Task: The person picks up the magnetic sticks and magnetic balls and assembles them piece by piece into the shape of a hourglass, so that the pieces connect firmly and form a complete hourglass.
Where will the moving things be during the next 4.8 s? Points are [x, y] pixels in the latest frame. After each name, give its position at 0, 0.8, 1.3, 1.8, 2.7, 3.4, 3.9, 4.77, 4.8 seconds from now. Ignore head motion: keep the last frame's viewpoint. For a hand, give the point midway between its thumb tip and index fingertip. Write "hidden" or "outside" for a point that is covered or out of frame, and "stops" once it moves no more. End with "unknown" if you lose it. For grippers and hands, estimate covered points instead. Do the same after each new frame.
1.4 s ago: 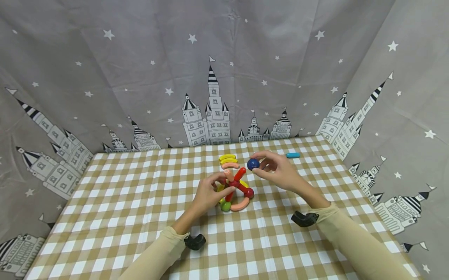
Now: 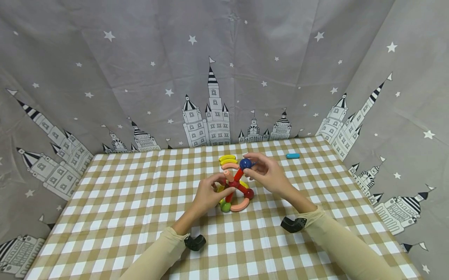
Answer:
multicolored magnetic stick structure: [236, 189] [236, 189] [243, 190] [253, 191] [268, 193] stops
dark blue magnetic ball: [246, 164] [246, 165] [254, 165] [266, 167] [285, 170] stops
left hand: [225, 183] [225, 183] [233, 184] [243, 185] [260, 188] [245, 162] stops
right hand: [235, 164] [230, 175] [238, 177] [249, 179] [263, 183] stops

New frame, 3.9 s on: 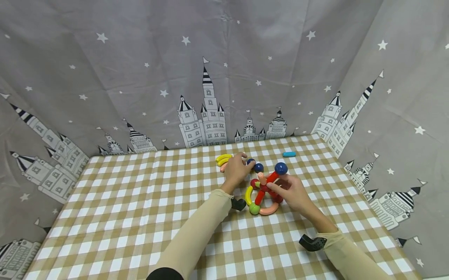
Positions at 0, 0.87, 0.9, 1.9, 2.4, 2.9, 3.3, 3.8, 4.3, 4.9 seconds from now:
dark blue magnetic ball: [250, 163] [249, 163] [249, 163] [244, 168] [253, 170] stops
left hand: [242, 159] [242, 163] [242, 163] [239, 168] [249, 170] stops

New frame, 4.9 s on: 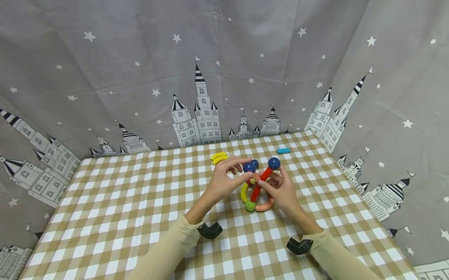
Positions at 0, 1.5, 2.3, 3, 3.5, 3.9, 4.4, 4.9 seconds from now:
curved pink magnetic stick: [221, 165] [221, 165] [221, 165] [221, 165] [224, 163] [226, 163] [226, 167] [237, 154]
left hand: [243, 167] [243, 167] [232, 160] [213, 160] [217, 162] [220, 162] [222, 165] [231, 154]

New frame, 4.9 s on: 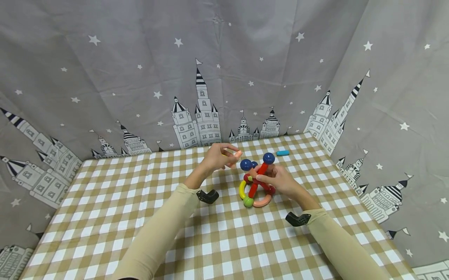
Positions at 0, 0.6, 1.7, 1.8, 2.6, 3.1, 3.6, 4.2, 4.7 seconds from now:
dark blue magnetic ball: [269, 159] [268, 158] [268, 158] [268, 158] [267, 158] [266, 157] [265, 155] [264, 155] [259, 153]
curved pink magnetic stick: [236, 155] [245, 148] [249, 152] [249, 152] [250, 154] [252, 155] [252, 157] [251, 158] [247, 159]
left hand: [231, 155] [240, 147] [240, 151] [240, 151] [241, 153] [243, 154] [243, 156] [242, 157] [237, 158]
right hand: [246, 174] [246, 173] [246, 172] [249, 170] [254, 167] [253, 167] stops

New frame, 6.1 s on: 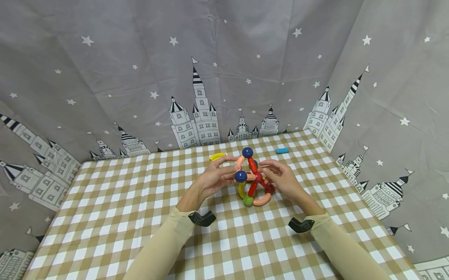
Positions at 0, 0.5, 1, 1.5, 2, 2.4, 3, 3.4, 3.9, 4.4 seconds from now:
short light blue magnetic stick: [282, 151] [282, 151] [282, 151] [282, 151] [282, 154] [281, 154] [276, 156] [271, 161] [261, 167] [259, 168]
right hand: [252, 166] [260, 160] [273, 150] [273, 150] [273, 152] [272, 152] [267, 155] [263, 160] [254, 165] [250, 167]

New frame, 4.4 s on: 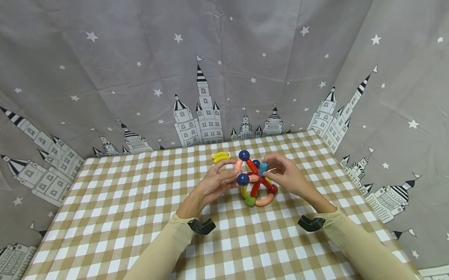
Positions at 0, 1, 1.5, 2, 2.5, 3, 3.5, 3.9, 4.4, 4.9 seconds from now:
multicolored magnetic stick structure: [260, 184] [260, 183] [259, 184] [243, 186] [233, 188] stops
dark blue magnetic ball: [244, 156] [244, 155] [243, 156] [225, 159] [215, 160] stops
dark blue magnetic ball: [243, 180] [242, 179] [241, 180] [223, 183] [212, 185] stops
curved pink magnetic stick: [238, 165] [238, 164] [236, 166] [220, 169] [209, 170] stops
short light blue magnetic stick: [262, 169] [262, 169] [261, 170] [244, 172] [233, 173] stops
left hand: [229, 165] [229, 165] [228, 166] [210, 169] [200, 170] stops
right hand: [254, 167] [260, 180] [258, 185] [244, 187] [234, 188] [246, 167] [247, 164] stops

